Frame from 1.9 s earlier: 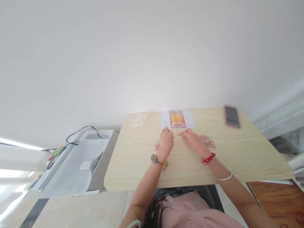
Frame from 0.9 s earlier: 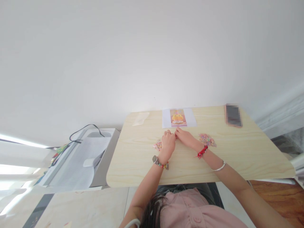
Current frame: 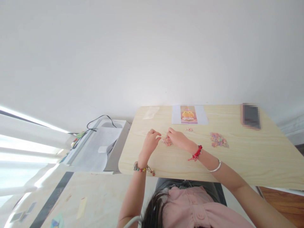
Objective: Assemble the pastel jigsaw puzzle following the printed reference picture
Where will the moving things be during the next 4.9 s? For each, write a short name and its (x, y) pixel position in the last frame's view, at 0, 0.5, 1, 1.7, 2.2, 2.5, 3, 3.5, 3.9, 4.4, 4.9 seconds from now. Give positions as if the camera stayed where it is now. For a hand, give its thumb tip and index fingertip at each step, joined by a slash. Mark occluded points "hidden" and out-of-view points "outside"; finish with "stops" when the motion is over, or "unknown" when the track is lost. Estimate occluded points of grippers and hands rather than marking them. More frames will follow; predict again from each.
left hand: (160, 138)/(162, 137) (165, 136)/(166, 137) (170, 132)/(171, 132) (208, 136)/(208, 137) (181, 130)/(181, 127) (187, 131)/(187, 129) (188, 131)/(188, 131) (186, 133)/(187, 134) (184, 134)/(185, 135) (185, 134)/(186, 135) (165, 137)/(166, 138)
right hand: (170, 137)/(170, 140) (172, 136)/(172, 138) (177, 132)/(176, 133) (217, 135)/(212, 137) (195, 131)/(193, 132) (190, 129)/(190, 131) (189, 132)/(190, 132) (191, 136)/(191, 135) (190, 136)/(190, 136) (192, 136)/(191, 138) (173, 136)/(172, 138)

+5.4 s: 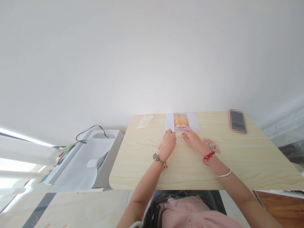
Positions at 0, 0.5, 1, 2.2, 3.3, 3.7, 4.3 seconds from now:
small cluster of pastel puzzle pieces: (180, 137) (180, 138) (179, 152) (186, 145) hidden hidden hidden
left hand: (175, 138)/(175, 136) (176, 138)/(177, 139) (175, 151)/(175, 149) (182, 145)/(183, 146) (180, 137)/(181, 136) (180, 140)/(179, 138) (179, 140)/(180, 141)
right hand: (185, 137)/(182, 136) (182, 138)/(181, 140) (184, 156)/(180, 152) (189, 147)/(189, 147) (183, 139)/(183, 137) (184, 140)/(184, 140) (186, 141)/(185, 143)

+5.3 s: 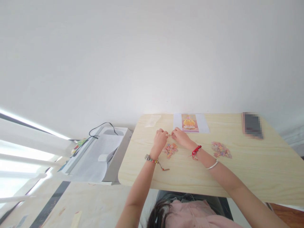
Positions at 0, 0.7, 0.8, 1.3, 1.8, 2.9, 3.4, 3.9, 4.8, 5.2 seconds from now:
pile of orange and cream puzzle pieces: (170, 149) (171, 150) (171, 150) (171, 149) (172, 148) (172, 148) (172, 148) (174, 145) (177, 139) (178, 139)
pile of pink and purple puzzle pieces: (221, 150) (221, 150) (221, 150) (221, 150) (221, 150) (200, 142) stops
left hand: (167, 136)/(168, 134) (168, 147)/(168, 145) (167, 149)/(166, 145) (169, 156)/(167, 151) (174, 156)/(169, 146) (199, 147)/(196, 139) (169, 158)/(161, 144) (174, 150)/(172, 140) (179, 142)/(175, 136) (186, 145)/(184, 137)
right hand: (173, 136)/(173, 136) (174, 144)/(173, 145) (175, 145)/(174, 145) (173, 153)/(170, 142) (186, 149)/(183, 138) (200, 147)/(197, 139) (181, 156)/(177, 140) (176, 153)/(174, 142) (178, 146)/(175, 136) (199, 143)/(196, 135)

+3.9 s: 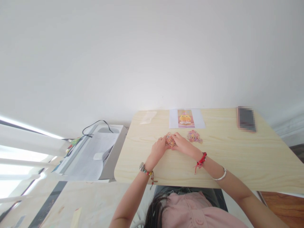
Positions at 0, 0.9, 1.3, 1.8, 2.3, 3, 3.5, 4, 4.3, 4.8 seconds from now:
pile of orange and cream puzzle pieces: (170, 141) (173, 135) stops
left hand: (170, 146)/(168, 136) (175, 138)/(171, 132) (182, 141)/(180, 133) (192, 147)/(193, 138) (194, 146)/(196, 139) (189, 130)/(190, 130) (189, 133)/(188, 132) (187, 139)/(192, 134) (186, 138)/(189, 134) (185, 138)/(190, 133)
right hand: (172, 149)/(170, 139) (174, 142)/(170, 132) (195, 139)/(192, 131) (197, 148)/(193, 139) (196, 145)/(193, 135) (194, 131)/(189, 128) (196, 127)/(191, 126) (197, 132)/(193, 132) (194, 133)/(191, 135) (196, 134)/(193, 134)

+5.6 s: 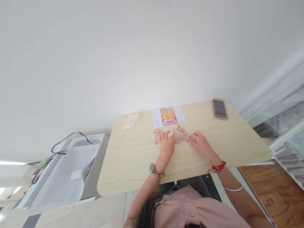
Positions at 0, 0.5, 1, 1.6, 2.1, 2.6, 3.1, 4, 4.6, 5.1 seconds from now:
left hand: (174, 141)/(175, 138) (175, 144)/(177, 140) (176, 146)/(178, 142) (175, 143)/(175, 140) (175, 146)/(177, 140) (173, 148)/(176, 142) (173, 147)/(176, 141) (173, 143)/(177, 139) (176, 139)/(177, 138) (173, 141)/(174, 140)
right hand: (190, 140)/(187, 138) (189, 142)/(187, 143) (193, 139)/(190, 138) (191, 137)/(189, 137) (183, 139)/(180, 140) (181, 144)/(180, 143) (182, 142)/(182, 143) (180, 138)/(178, 136) (185, 137)/(184, 136) (185, 136)/(184, 136)

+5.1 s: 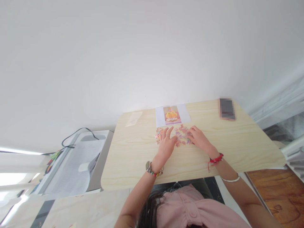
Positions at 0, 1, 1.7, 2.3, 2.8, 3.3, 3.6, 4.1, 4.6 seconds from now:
left hand: (175, 141)/(177, 140) (171, 152)/(171, 152) (170, 153)/(171, 152) (172, 157)/(174, 153) (170, 153)/(171, 153) (168, 148)/(169, 146) (171, 146)/(172, 144) (167, 149)/(169, 145) (173, 147)/(175, 145)
right hand: (188, 136)/(187, 135) (190, 135)/(189, 135) (178, 152)/(176, 152) (177, 154)/(174, 155) (193, 145)/(188, 144) (194, 142)/(191, 141) (192, 144)/(189, 144) (178, 145)/(177, 145) (196, 138)/(194, 139)

